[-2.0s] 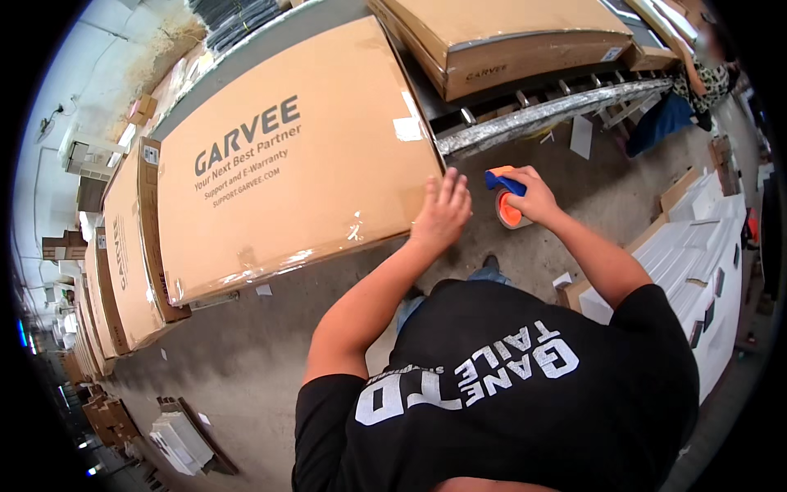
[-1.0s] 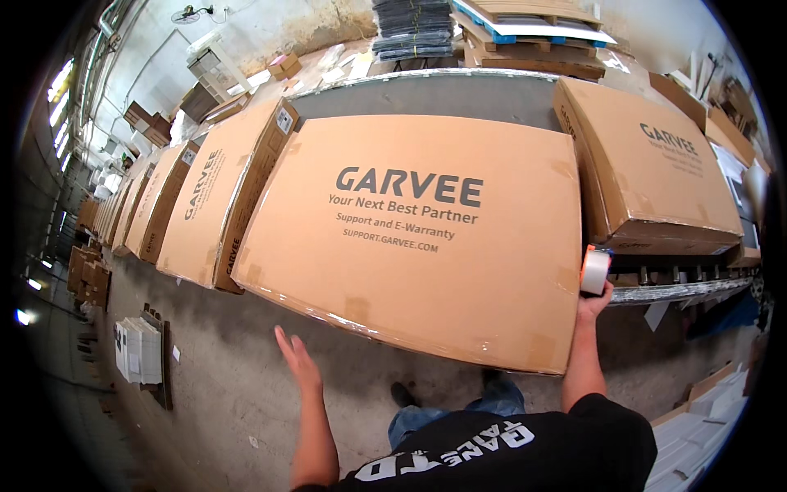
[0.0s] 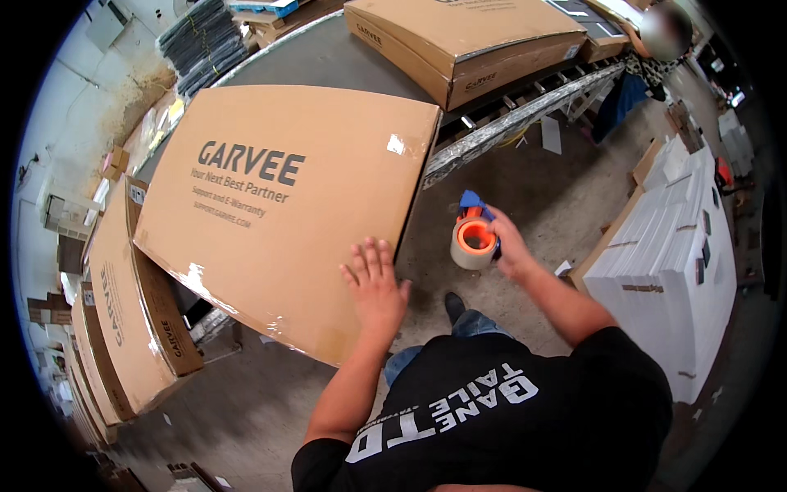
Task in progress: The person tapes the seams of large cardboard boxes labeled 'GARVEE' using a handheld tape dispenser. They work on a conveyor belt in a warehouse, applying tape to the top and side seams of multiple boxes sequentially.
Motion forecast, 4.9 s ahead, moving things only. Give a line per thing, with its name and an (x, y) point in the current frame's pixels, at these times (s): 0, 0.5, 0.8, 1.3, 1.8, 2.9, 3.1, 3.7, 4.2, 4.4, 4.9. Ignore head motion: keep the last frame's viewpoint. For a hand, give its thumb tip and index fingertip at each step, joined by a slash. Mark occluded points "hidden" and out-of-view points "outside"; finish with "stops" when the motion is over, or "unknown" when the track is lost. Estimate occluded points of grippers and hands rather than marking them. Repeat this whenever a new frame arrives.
orange and blue tape dispenser: (473, 235) (423, 142) (450, 182) (433, 260) (423, 261) (506, 173) (497, 166) (495, 201) (497, 172) (470, 140) (458, 213)
large GARVEE cardboard box: (283, 209) (290, 203) (298, 206) (287, 226) (280, 226) (319, 164) (338, 149) (356, 143) (351, 145) (348, 140) (353, 182)
left hand: (413, 283)/(378, 242) (401, 245)/(363, 219) (403, 244)/(366, 218) (378, 317)/(329, 300) (385, 309)/(341, 288) (430, 131)/(419, 121) (442, 173)/(437, 160) (443, 194)/(423, 158) (439, 204)/(420, 161) (437, 203)/(419, 153) (465, 151)/(466, 147)
right hand: (487, 227)/(475, 207) (425, 147)/(410, 134) (452, 189)/(440, 175) (432, 266)/(409, 253) (432, 274)/(417, 262) (512, 162)/(496, 156) (501, 156)/(484, 148) (498, 199)/(475, 195) (497, 166)/(476, 160) (472, 126)/(450, 129) (471, 211)/(459, 189)

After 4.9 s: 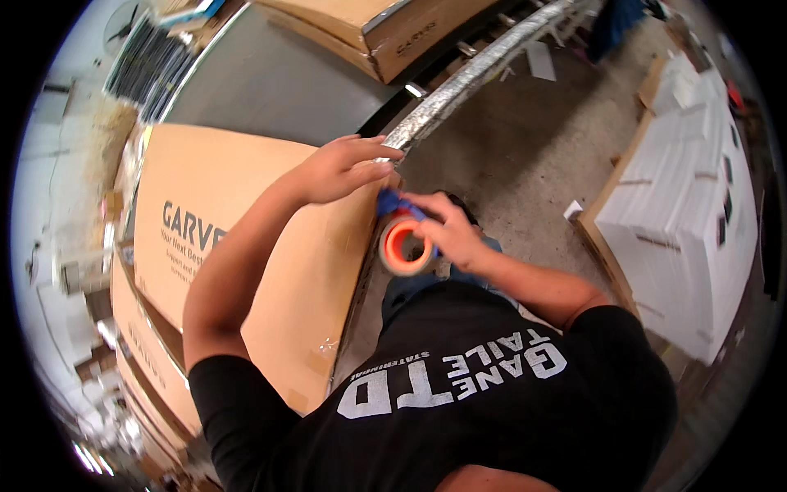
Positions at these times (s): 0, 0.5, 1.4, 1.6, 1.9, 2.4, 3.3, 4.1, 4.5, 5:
orange and blue tape dispenser: (403, 236) (364, 331) (322, 424) (316, 400) (355, 412) (322, 400) (345, 386) (363, 414) (369, 410) (410, 340)
large GARVEE cardboard box: (264, 258) (267, 274) (239, 331) (233, 348) (235, 348) (237, 344) (245, 253) (255, 235) (206, 267) (210, 272)
left hand: (387, 171)/(396, 155) (384, 233)/(382, 219) (334, 385)/(344, 366) (318, 397)/(334, 386) (322, 392)/(335, 383) (321, 395)/(335, 385) (211, 312)/(203, 303) (154, 271)/(149, 266) (148, 245)/(150, 252) (159, 303)/(166, 315)
right hand: (417, 233)/(403, 203) (373, 332)/(371, 300) (328, 429)/(325, 410) (317, 409)/(311, 396) (360, 414)/(362, 398) (323, 404)/(317, 390) (370, 395)/(346, 389) (370, 425)/(365, 409) (369, 430)/(389, 407) (415, 359)/(441, 323)

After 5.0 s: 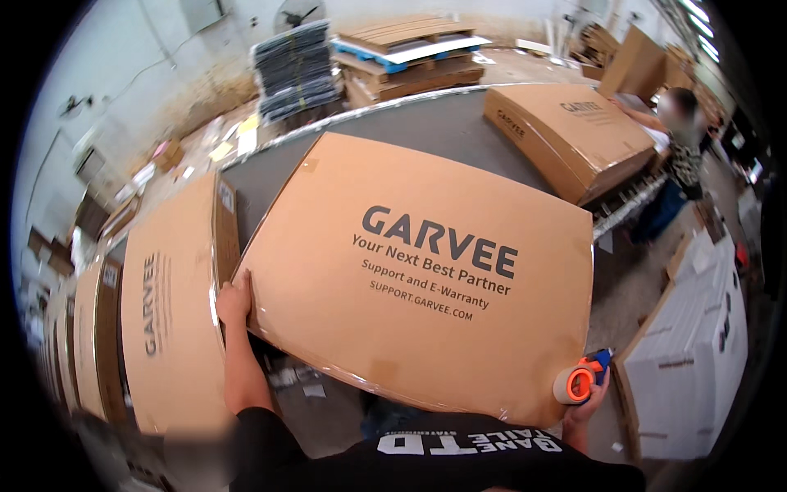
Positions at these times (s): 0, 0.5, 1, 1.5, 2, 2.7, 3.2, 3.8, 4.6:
orange and blue tape dispenser: (580, 379) (606, 315) (607, 268) (594, 235) (581, 209) (581, 206) (580, 212) (474, 129) (441, 207)
large GARVEE cardboard box: (424, 273) (438, 284) (465, 284) (484, 281) (474, 266) (470, 273) (460, 264) (443, 260) (464, 287)
left hand: (247, 271)/(232, 291) (244, 348)/(235, 366) (295, 426)/(293, 440) (389, 484)/outside (406, 477)/(401, 486) (422, 471)/(415, 485) outside (480, 411)/(475, 438) (588, 344)/(554, 348)
right hand: (593, 386)/(605, 362) (621, 314)/(612, 290) (622, 264)/(609, 243) (605, 241)/(600, 212) (589, 220)/(592, 191) (592, 206)/(586, 182) (587, 218)/(595, 193) (478, 130)/(483, 114) (444, 194)/(427, 183)

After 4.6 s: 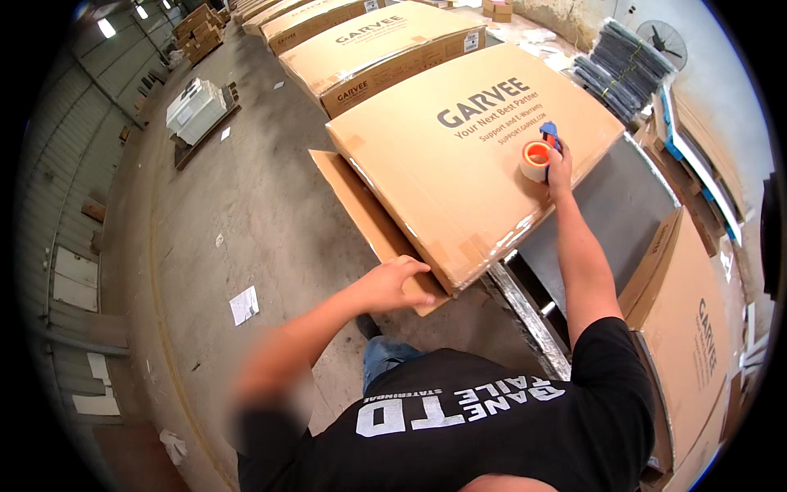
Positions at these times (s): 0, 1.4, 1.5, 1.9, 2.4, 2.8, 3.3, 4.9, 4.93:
orange and blue tape dispenser: (541, 155) (395, 303) (371, 312) (425, 248) (410, 278) (365, 272) (368, 137) (478, 345) (485, 342)
large GARVEE cardboard box: (467, 154) (450, 136) (461, 138) (462, 141) (463, 145) (459, 138) (432, 118) (474, 163) (479, 167)
left hand: (430, 306)/(427, 269) (412, 227)/(448, 209) (412, 232)/(447, 216) unknown
right hand: (550, 147)/(554, 137) (393, 310)/(423, 316) (373, 314)/(399, 328) (417, 248)/(446, 243) (400, 276)/(417, 278) (360, 267)/(380, 268) (362, 133)/(382, 134) (483, 356)/(501, 337) (490, 351)/(507, 332)

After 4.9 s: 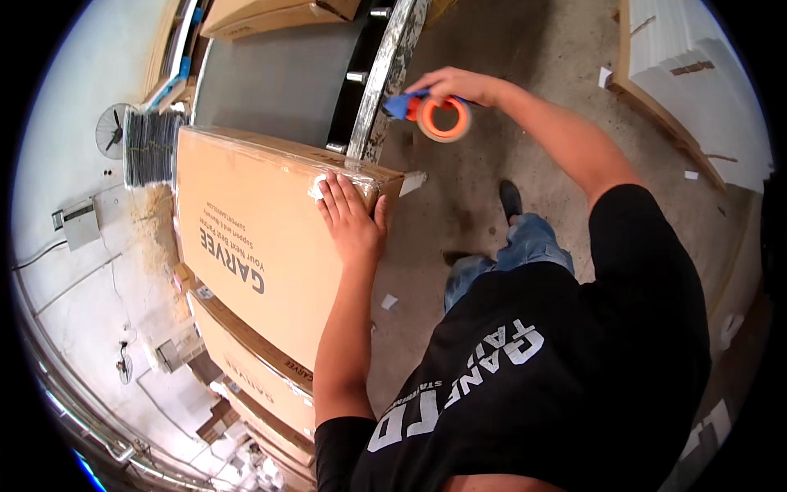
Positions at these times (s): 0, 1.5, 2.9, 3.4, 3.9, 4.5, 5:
orange and blue tape dispenser: (433, 114) (389, 236) (336, 388) (352, 373) (350, 374) (437, 367) (494, 334)
large GARVEE cardboard box: (268, 244) (269, 239) (282, 259) (277, 258) (280, 250) (274, 249) (270, 221)
left hand: (381, 198)/(337, 177) (362, 190)/(376, 161) (346, 367)/(354, 351) (335, 361)/(338, 354) (333, 364)/(336, 354) (358, 369)/(367, 345) (396, 216)/(395, 175)
right hand: (436, 103)/(407, 100) (395, 240)/(395, 206) (337, 391)/(338, 376) (354, 372)/(350, 359) (352, 376)/(350, 361) (436, 366)/(444, 355) (495, 337)/(503, 325)

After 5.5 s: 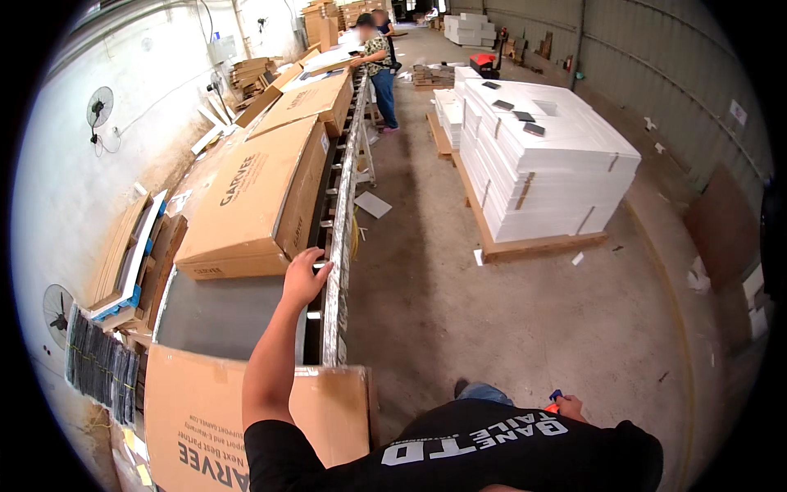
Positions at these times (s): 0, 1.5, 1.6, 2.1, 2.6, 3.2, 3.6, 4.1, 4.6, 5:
orange and blue tape dispenser: (556, 402) (322, 124) (310, 121) (294, 129) (307, 126) (332, 127) (331, 127) (393, 122) (360, 114) (386, 139)
large GARVEE cardboard box: (256, 197) (265, 192) (267, 190) (274, 201) (285, 203) (311, 216) (307, 197) (315, 188) (308, 202) (309, 202)
left hand: (331, 266)/(321, 253) (311, 225)/(292, 213) (312, 218)/(294, 212) (223, 197)/(213, 201) (213, 201)/(209, 218) (259, 189)/(243, 198) (370, 167)/(348, 151) stops
right hand: (555, 400)/(560, 401) (323, 117)/(324, 113) (311, 115)/(312, 112) (296, 123)/(290, 128) (311, 119)/(304, 126) (337, 120)/(328, 126) (336, 120)/(332, 123) (394, 114)/(386, 122) (360, 114)/(351, 116) (389, 140)/(382, 142)

